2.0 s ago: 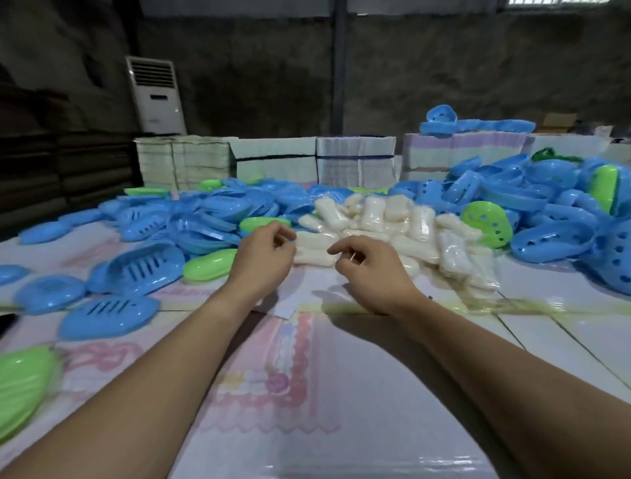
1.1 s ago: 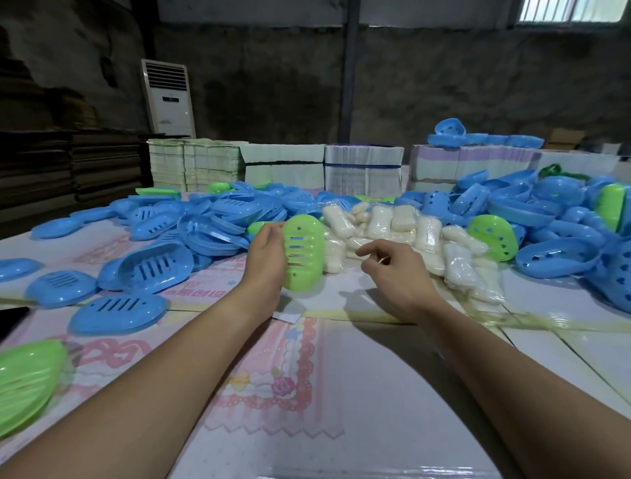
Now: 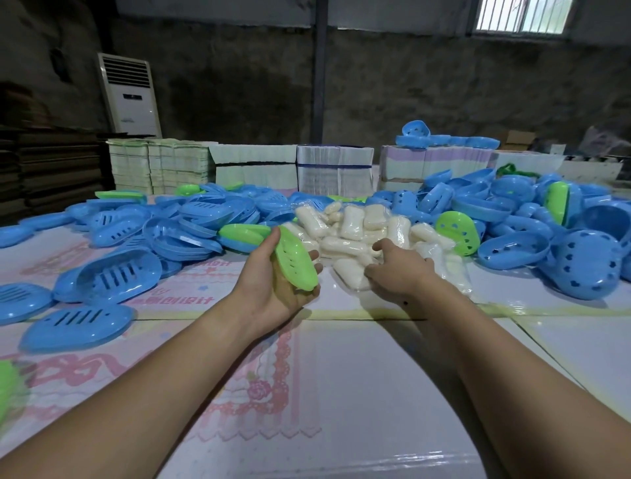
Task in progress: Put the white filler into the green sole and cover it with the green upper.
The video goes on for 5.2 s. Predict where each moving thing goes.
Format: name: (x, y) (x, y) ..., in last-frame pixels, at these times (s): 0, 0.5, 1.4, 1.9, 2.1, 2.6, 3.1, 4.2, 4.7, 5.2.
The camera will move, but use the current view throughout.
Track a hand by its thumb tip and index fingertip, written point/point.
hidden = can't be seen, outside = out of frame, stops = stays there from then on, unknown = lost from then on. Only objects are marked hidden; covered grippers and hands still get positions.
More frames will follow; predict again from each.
green slotted sole: (296, 259) (309, 260) (317, 269) (318, 260) (323, 261) (323, 259) (316, 260) (322, 268) (315, 260) (318, 264)
green upper with holes: (457, 233) (457, 233) (457, 233) (457, 233) (458, 223) (471, 217) (422, 218) (352, 261) (353, 253) (349, 259)
white wrapped filler: hidden (366, 252) (326, 268) (321, 253) (324, 255) (322, 254) (316, 254) hidden (316, 253) hidden
left hand: (282, 227)/(314, 241) (297, 230)/(321, 252) (313, 239)/(325, 237) (300, 225)/(329, 242) (303, 228)/(330, 244) (303, 227)/(329, 242) (296, 227)/(324, 245) (315, 239)/(330, 246) (310, 233)/(316, 223) (314, 232)/(320, 227)
right hand: (371, 264)/(376, 247) (376, 234)/(370, 222) (314, 259)/(315, 242) (435, 231)/(442, 201) (449, 247)/(455, 215) (445, 238)/(439, 227) (397, 199)/(384, 190) (321, 255)/(323, 228) (327, 263)/(331, 212) (325, 272)/(325, 212)

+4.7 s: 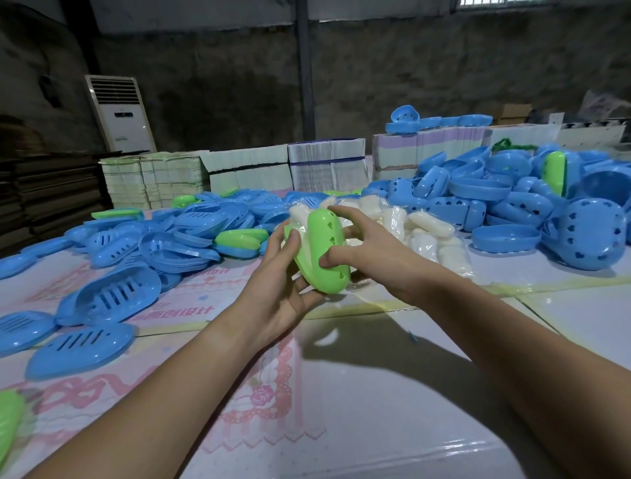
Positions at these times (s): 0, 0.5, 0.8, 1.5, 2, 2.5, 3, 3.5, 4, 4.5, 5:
green upper with holes: (328, 250) (324, 256) (324, 258) (319, 258) (319, 260) (320, 255) (318, 258) (318, 253) (319, 247) stops
left hand: (301, 232)/(305, 221) (303, 231)/(309, 225) (298, 230)/(310, 232) (304, 234)/(312, 224) (301, 237)/(313, 235) (305, 233)/(305, 220) (305, 235)/(311, 227) (305, 235)/(308, 221) (309, 240)/(305, 213) stops
right hand: (319, 261)/(320, 209) (319, 270)/(313, 210) (316, 272)/(312, 212) (316, 269)/(313, 212) (319, 268)/(313, 214) (319, 260)/(317, 214) (320, 261)/(313, 220) (317, 258)/(314, 213) (316, 252)/(316, 208) stops

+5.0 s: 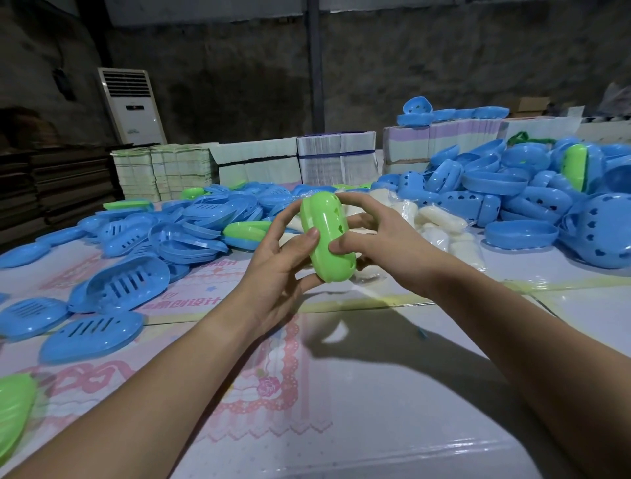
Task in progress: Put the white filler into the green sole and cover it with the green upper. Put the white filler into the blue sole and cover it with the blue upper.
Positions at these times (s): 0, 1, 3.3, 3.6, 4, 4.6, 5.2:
green slotted sole: (315, 240) (318, 238) outside outside hidden hidden hidden
green upper with holes: (331, 236) (332, 236) outside outside hidden hidden hidden
blue slotted sole: (183, 238) (183, 238) (183, 238) (183, 238) (183, 238) (229, 237) (273, 236)
left hand: (320, 236)/(313, 203) (328, 243)/(316, 201) (319, 246)/(327, 244) (325, 246)/(336, 246) (305, 264)/(319, 259) (183, 264)/(177, 228) (262, 227)/(266, 222)
right hand: (330, 247)/(326, 199) (336, 255)/(329, 195) outside (424, 224)/(410, 219) (341, 258)/(325, 253) (332, 265)/(318, 263) (339, 257)/(323, 251)

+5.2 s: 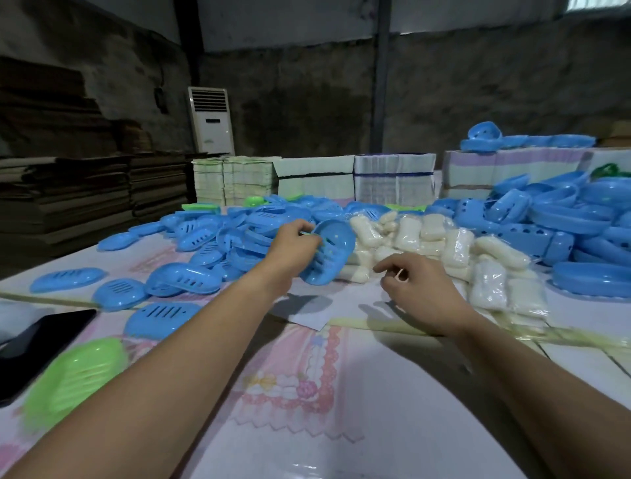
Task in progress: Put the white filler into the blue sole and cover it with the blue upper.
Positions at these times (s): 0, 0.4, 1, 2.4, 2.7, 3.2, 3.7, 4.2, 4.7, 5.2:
blue slotted sole: (328, 252) (345, 267) (337, 263) (370, 273) (366, 265) (364, 264) (365, 264) (364, 262) (374, 256) (382, 257)
white wrapped filler: hidden (402, 281) (392, 269) (372, 264) (368, 258) (365, 257) (370, 258) (369, 253) (379, 249) (384, 243)
blue upper with holes: (594, 279) (594, 279) (594, 279) (615, 278) (596, 268) (441, 246) (402, 286) (383, 292) (399, 270) (401, 268)
left hand: (316, 241)/(321, 237) (340, 248)/(362, 257) (322, 240)/(352, 248) (354, 246)/(380, 252) (350, 242)/(374, 247) (346, 240)/(373, 247) (354, 245)/(391, 259) (353, 240)/(375, 247) (372, 243)/(370, 225) (386, 257)/(383, 228)
right hand: (387, 279)/(371, 271) (397, 292)/(403, 264) (404, 262)/(402, 275) (547, 282)/(543, 261) (546, 279)/(545, 258) (463, 230)/(455, 211) (399, 266)/(402, 234) (384, 265)/(388, 251) (392, 260)/(401, 225) (396, 259)/(404, 221)

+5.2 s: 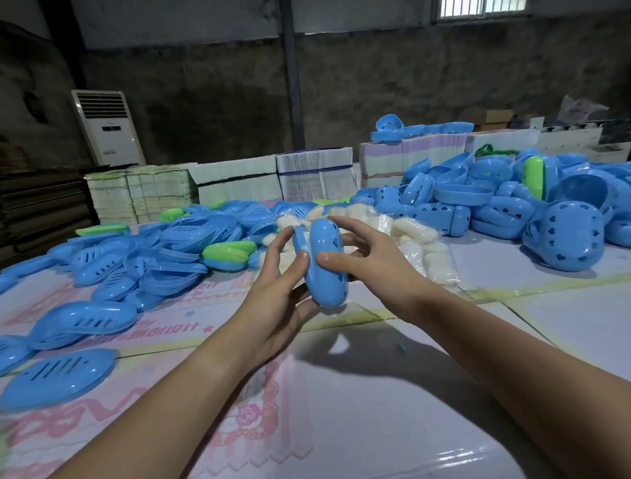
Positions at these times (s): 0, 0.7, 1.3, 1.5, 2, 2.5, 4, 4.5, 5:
blue slotted sole: (303, 256) (307, 261) (307, 264) (307, 265) (309, 275) (312, 274) outside outside outside
blue upper with holes: (327, 263) (328, 266) (328, 269) (327, 270) (323, 275) (323, 273) outside outside outside
left hand: (311, 254)/(305, 225) (313, 259)/(310, 224) (313, 263)/(311, 229) (315, 265)/(312, 229) (316, 271)/(315, 234) (321, 272)/(318, 230) (297, 244)/(299, 232) unknown
right hand: (320, 255)/(324, 215) (321, 259)/(320, 220) (325, 263)/(321, 228) (320, 272)/(321, 229) (321, 272)/(318, 230) (325, 273)/(320, 227) (601, 281)/(618, 256) outside (552, 220)/(547, 206)

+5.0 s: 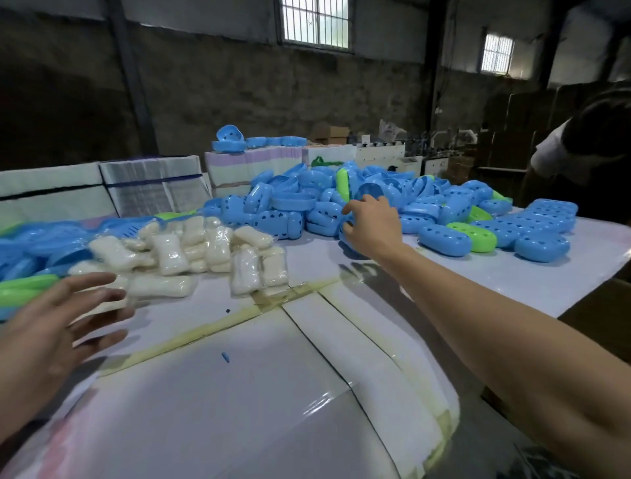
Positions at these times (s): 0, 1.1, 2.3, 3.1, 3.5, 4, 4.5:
blue slotted sole: hidden hidden (35, 301) (44, 313) (37, 308) (58, 309) (60, 323)
white wrapped filler: (246, 269) (246, 269) (246, 269) hidden hidden (167, 267) (92, 303)
left hand: (85, 293)/(103, 279) outside (104, 294)/(90, 280) (50, 285)/(97, 290) (59, 280)/(120, 281) (62, 273)/(129, 283) (94, 287)/(104, 266)
right hand: (346, 219)/(344, 208) (117, 316)/(100, 311) (123, 272)/(118, 297) (219, 282)/(222, 255) (213, 295)/(204, 263) (158, 267)/(162, 239) (90, 304)/(78, 270)

